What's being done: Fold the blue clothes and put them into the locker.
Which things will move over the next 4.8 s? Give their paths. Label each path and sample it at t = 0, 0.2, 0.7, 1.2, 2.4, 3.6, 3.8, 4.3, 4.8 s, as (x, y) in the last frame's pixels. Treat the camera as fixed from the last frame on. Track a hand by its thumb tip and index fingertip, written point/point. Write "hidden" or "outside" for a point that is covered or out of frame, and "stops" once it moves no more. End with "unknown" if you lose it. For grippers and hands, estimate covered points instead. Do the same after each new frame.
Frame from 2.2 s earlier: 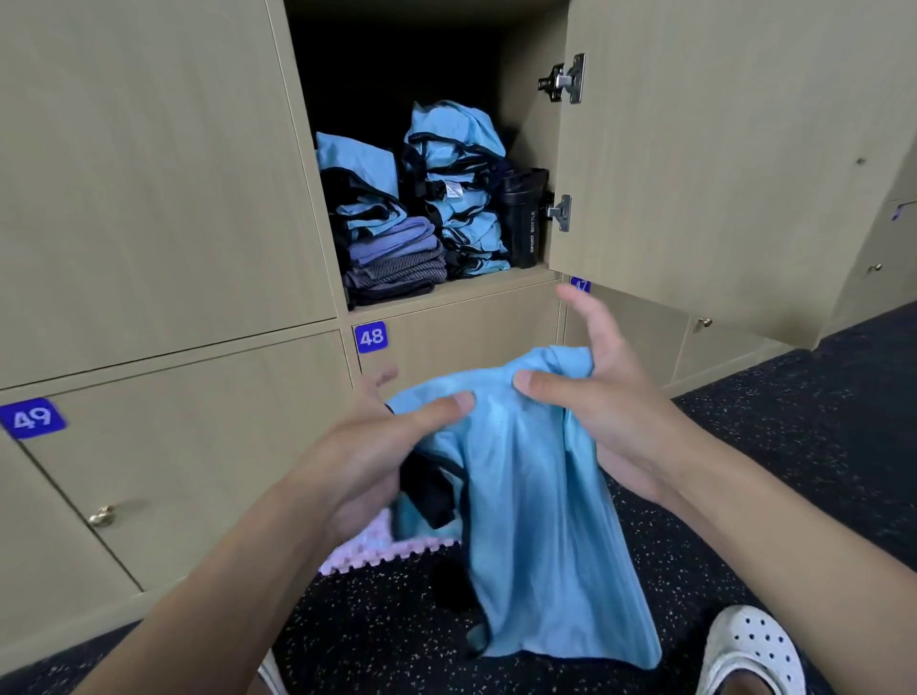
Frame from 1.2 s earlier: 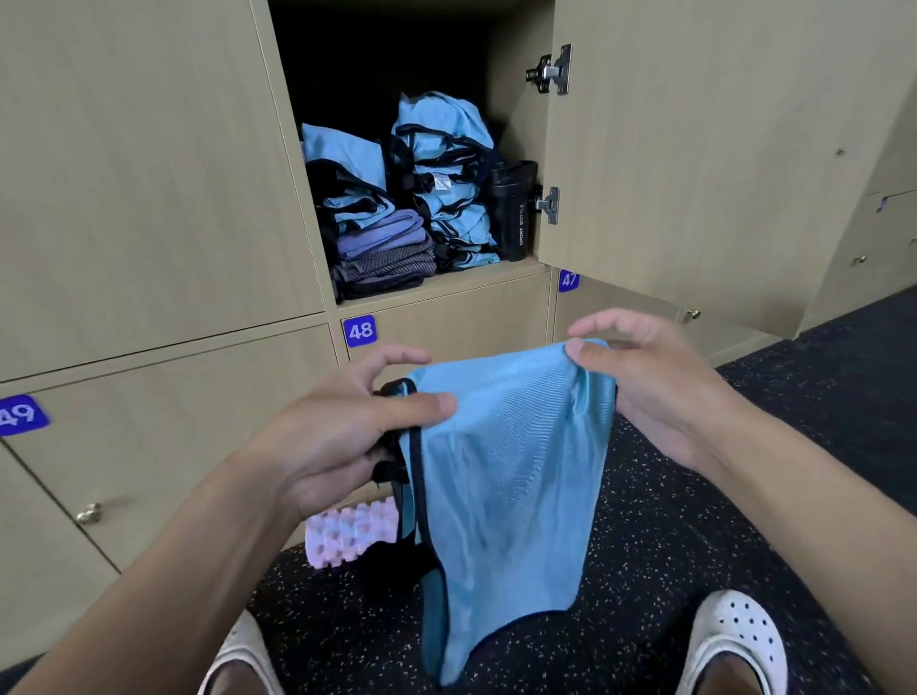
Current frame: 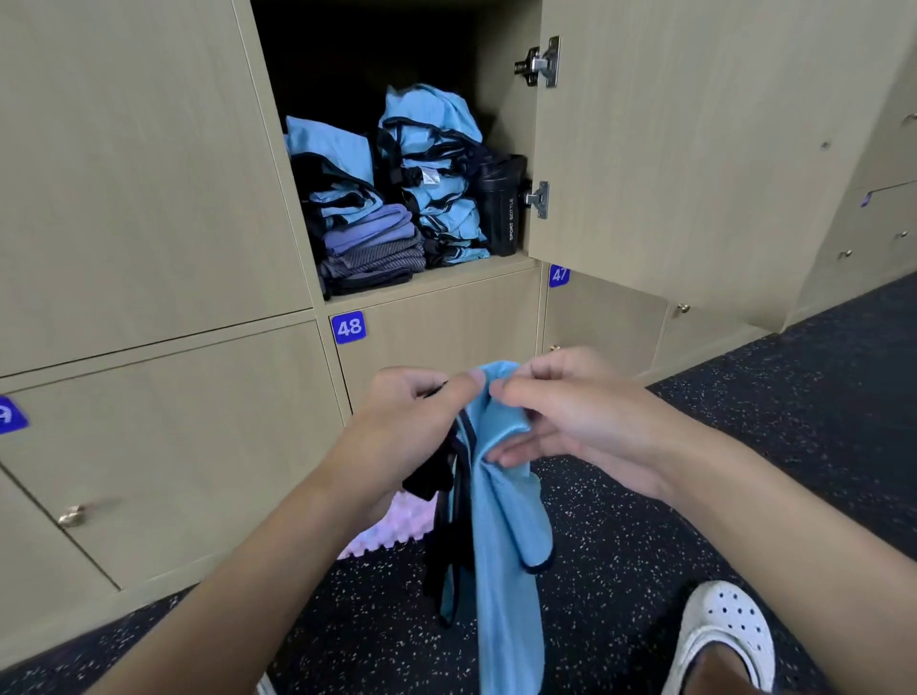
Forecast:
light blue garment with black trim: (499, 502) (480, 503) (457, 471) (457, 476) (484, 392) (353, 88) (367, 75) (342, 93) (347, 121)
left hand: (495, 371)/(467, 420) (502, 416)/(480, 395) (394, 298)/(416, 309) (467, 384)/(404, 314) (502, 428)/(432, 274) (365, 113)/(331, 66) (364, 92)/(348, 65) (328, 92)/(310, 76) (356, 133)/(323, 100)
right hand: (491, 400)/(487, 415) (513, 419)/(466, 395) (455, 469)/(464, 354) (461, 456)/(474, 339) (492, 398)/(503, 305) (400, 120)/(400, 73) (400, 98)/(397, 71) (343, 107)/(338, 84) (360, 146)/(344, 104)

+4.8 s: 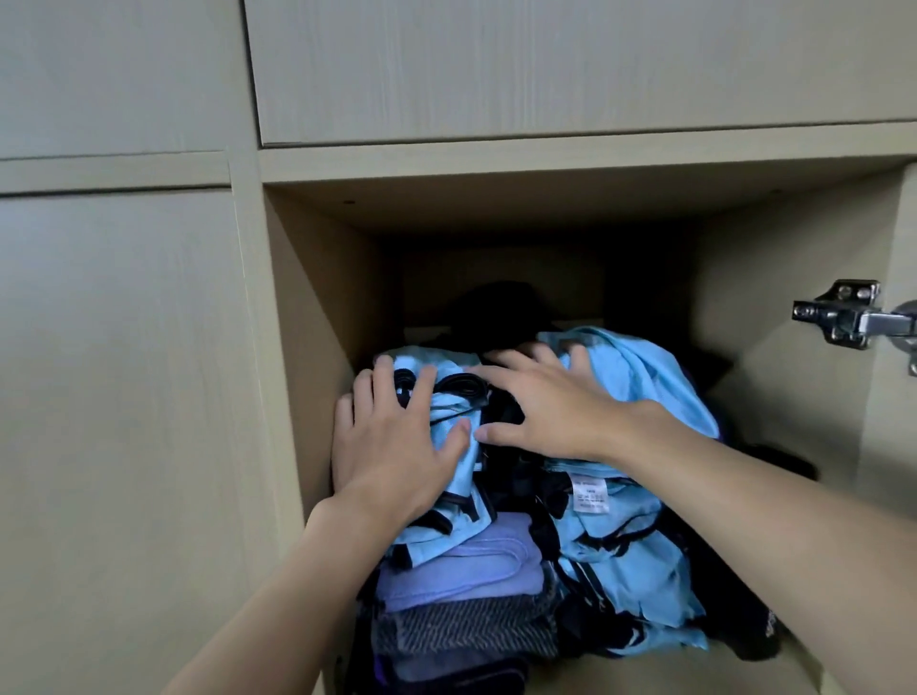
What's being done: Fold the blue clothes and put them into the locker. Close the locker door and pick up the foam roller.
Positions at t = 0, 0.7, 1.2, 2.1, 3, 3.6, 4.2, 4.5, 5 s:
light blue garment with black trim: (450, 394) (446, 381) (443, 382) (412, 392) (412, 392) hidden hidden hidden hidden
left hand: (465, 409)/(429, 353) (464, 405)/(430, 339) (472, 423)/(443, 366) unknown
right hand: (469, 425)/(462, 355) (485, 424)/(484, 343) (505, 441)/(506, 358) unknown

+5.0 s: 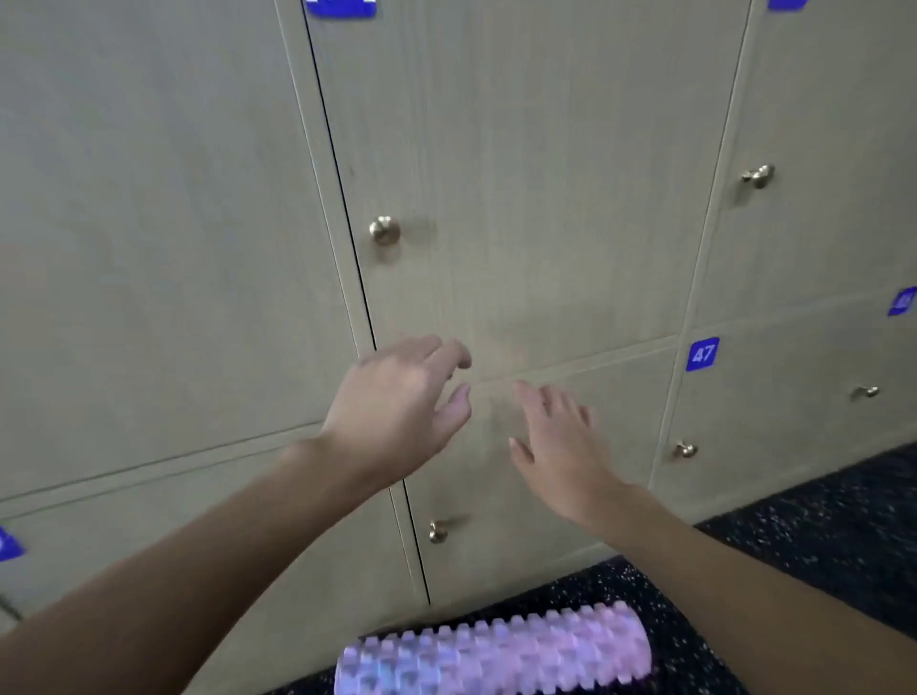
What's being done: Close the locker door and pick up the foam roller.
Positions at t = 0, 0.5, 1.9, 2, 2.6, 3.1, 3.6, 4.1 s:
pink and purple foam roller: (494, 656) (504, 658) hidden hidden hidden hidden outside outside
left hand: (465, 388)/(461, 369) (526, 683)/(517, 606) unknown
right hand: (509, 436)/(515, 380) (587, 668)/(596, 593) unknown

